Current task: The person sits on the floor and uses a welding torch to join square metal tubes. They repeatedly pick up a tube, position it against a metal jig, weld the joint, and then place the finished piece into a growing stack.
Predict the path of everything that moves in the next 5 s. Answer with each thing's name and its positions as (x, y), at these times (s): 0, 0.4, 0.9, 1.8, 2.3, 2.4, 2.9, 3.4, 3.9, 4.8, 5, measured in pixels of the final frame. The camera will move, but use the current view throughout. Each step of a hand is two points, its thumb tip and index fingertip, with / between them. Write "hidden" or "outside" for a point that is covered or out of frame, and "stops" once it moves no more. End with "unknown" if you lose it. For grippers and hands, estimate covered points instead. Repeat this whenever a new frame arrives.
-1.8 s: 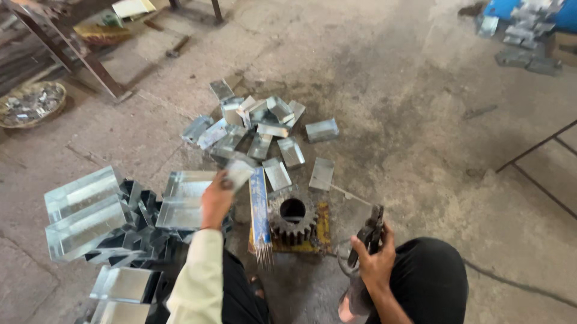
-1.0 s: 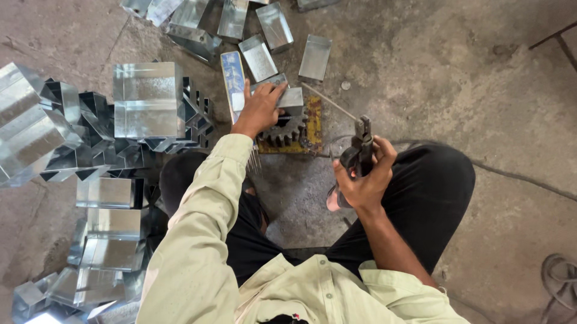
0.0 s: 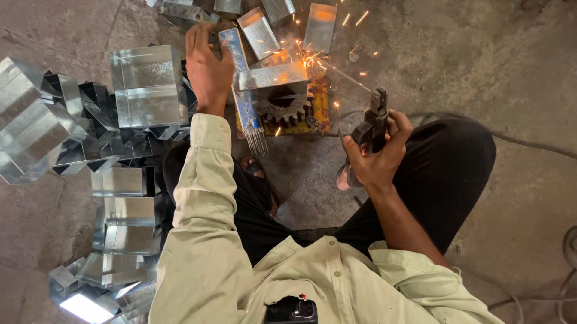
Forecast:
welding electrode holder with rod: (373, 124) (371, 124) (374, 121) (382, 121) (371, 127) (367, 125) (362, 129) (367, 128) (377, 125) stops
galvanized sheet metal box: (272, 79) (272, 79) (272, 79) (280, 63) (269, 68) (269, 65) (269, 66) (265, 62) (268, 63) (278, 78) (282, 79)
left hand: (224, 42)/(215, 25) (224, 43)/(215, 27) (225, 43)/(214, 27) (283, 80)/(265, 63) (263, 65)/(267, 70) (263, 66)/(268, 72) (247, 55)/(248, 68) (222, 44)/(228, 64) (259, 60)/(266, 65) (283, 66)/(280, 67) (284, 67)/(282, 60)
right hand: (348, 135)/(388, 113) (348, 135)/(384, 111) (352, 139)/(388, 110) (356, 133)/(400, 113) (348, 137)/(386, 114) (344, 138)/(381, 115) (340, 143)/(375, 119) (344, 141)/(384, 118) (351, 136)/(394, 115) (350, 136)/(391, 113) (349, 137)/(390, 113)

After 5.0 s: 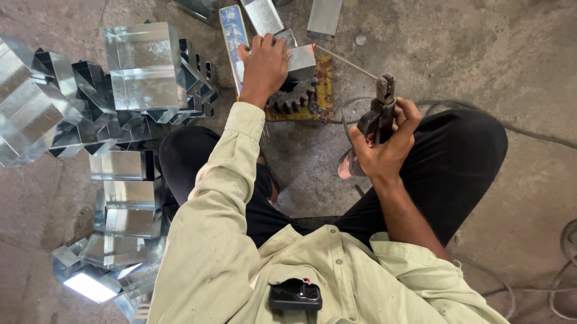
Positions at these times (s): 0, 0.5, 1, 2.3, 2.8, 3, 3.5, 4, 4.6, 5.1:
galvanized sheet metal box: (283, 63) (282, 67) (282, 67) (282, 67) (282, 67) (284, 67) (273, 43) stops
left hand: (285, 50)/(284, 43) (248, 19)/(247, 14) (247, 20)/(242, 7) (249, 18)/(248, 10) (260, 29)/(231, 2) (286, 76)/(277, 38) (270, 42)/(272, 46) (269, 43)/(270, 55) (258, 34)/(261, 50) (246, 34)/(251, 43)

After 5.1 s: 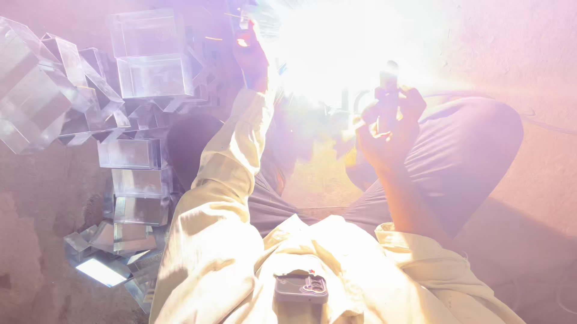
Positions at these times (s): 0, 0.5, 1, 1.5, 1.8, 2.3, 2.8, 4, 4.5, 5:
welding electrode holder with rod: (387, 97) (399, 94) (399, 97) (398, 99) (388, 100) (368, 97) (368, 100) (387, 105) (386, 102) (388, 100)
galvanized sheet metal box: hidden hidden hidden hidden hidden (194, 176) (193, 180) (236, 22) (288, 49) (290, 53)
left hand: (248, 20)/(253, 29) (192, 32)/(211, 36) (269, 22)/(275, 28) unknown
right hand: (356, 114)/(401, 89) (367, 107)/(418, 88) (368, 110)/(417, 91) (368, 113)/(414, 92) (364, 116)/(404, 92) (356, 113)/(375, 89) (349, 110)/(383, 85) (360, 112)/(404, 90) stops

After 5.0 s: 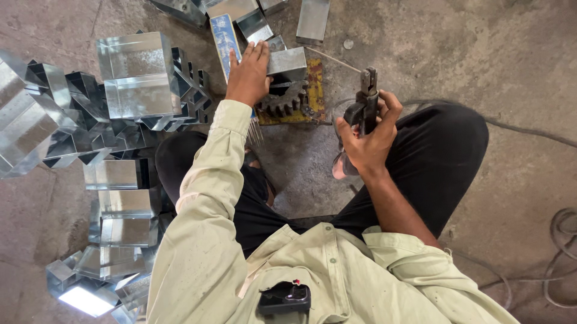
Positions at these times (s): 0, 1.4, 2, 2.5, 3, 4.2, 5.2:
galvanized sheet metal box: (276, 66) (278, 66) (279, 63) (279, 71) (258, 51) (264, 51) (264, 51)
left hand: (269, 80)/(265, 42) (263, 78)/(256, 54) (266, 76)/(259, 61) (277, 82)/(271, 53) (257, 49)/(259, 45) (244, 54)/(252, 59) (249, 51)/(259, 57)
right hand: (341, 116)/(380, 93) (346, 117)/(384, 92) (352, 118)/(382, 97) (351, 115)/(392, 93) (342, 118)/(382, 94) (336, 126)/(369, 99) (344, 121)/(384, 96)

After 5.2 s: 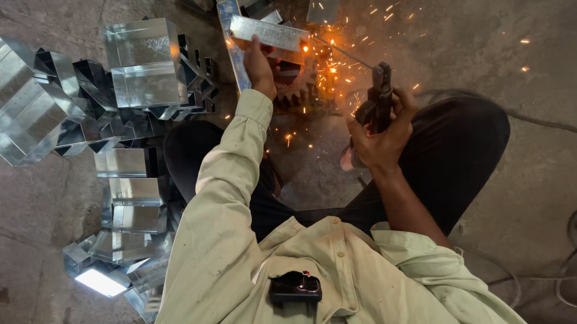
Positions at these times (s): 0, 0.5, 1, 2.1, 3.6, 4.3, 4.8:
welding electrode holder with rod: (379, 100) (378, 99) (380, 110) (386, 90) (367, 93) (383, 87) (378, 91)
galvanized sheet metal box: (269, 40) (259, 48) (272, 64) (276, 64) (277, 59) (277, 59) (281, 44)
left hand: (254, 40)/(264, 46) (278, 71)/(281, 61) (293, 53)/(295, 46) (268, 90)/(260, 73) (256, 44)/(251, 36) (236, 30)/(230, 13) (280, 59)/(265, 41)
right hand: (351, 114)/(394, 88) (352, 115)/(394, 88) (354, 120)/(400, 95) (353, 105)/(395, 84) (345, 110)/(379, 78) (354, 103)/(396, 74) (352, 106)/(393, 77)

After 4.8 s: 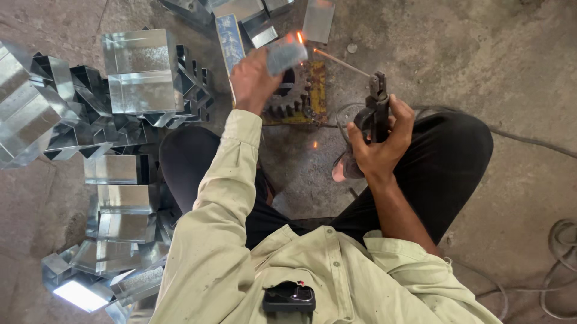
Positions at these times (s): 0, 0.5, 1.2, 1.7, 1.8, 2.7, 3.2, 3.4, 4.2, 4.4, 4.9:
welding electrode holder with rod: (376, 110) (364, 112) (363, 109) (363, 108) (363, 108) (365, 108) (377, 106) (381, 108) (380, 109) (371, 113) (344, 121)
galvanized sheet metal box: (281, 58) (266, 51) (270, 54) (270, 56) (270, 56) (272, 54) (268, 60) (272, 56) hidden hidden hidden
left hand: (279, 72)/(266, 54) (264, 54)/(269, 61) (266, 56)/(272, 64) (268, 55)/(273, 65) (268, 55)/(273, 66) (270, 56)/(275, 65) (265, 62)/(267, 62) (274, 60)/(273, 58) unknown
right hand: (350, 123)/(390, 97) (343, 126)/(379, 97) (341, 124)/(376, 95) (340, 123)/(376, 95) (340, 123)/(376, 95) (342, 124)/(375, 96) (352, 120)/(394, 95) (355, 120)/(395, 98) (354, 118)/(391, 100) (351, 124)/(383, 103) (330, 128)/(354, 110)

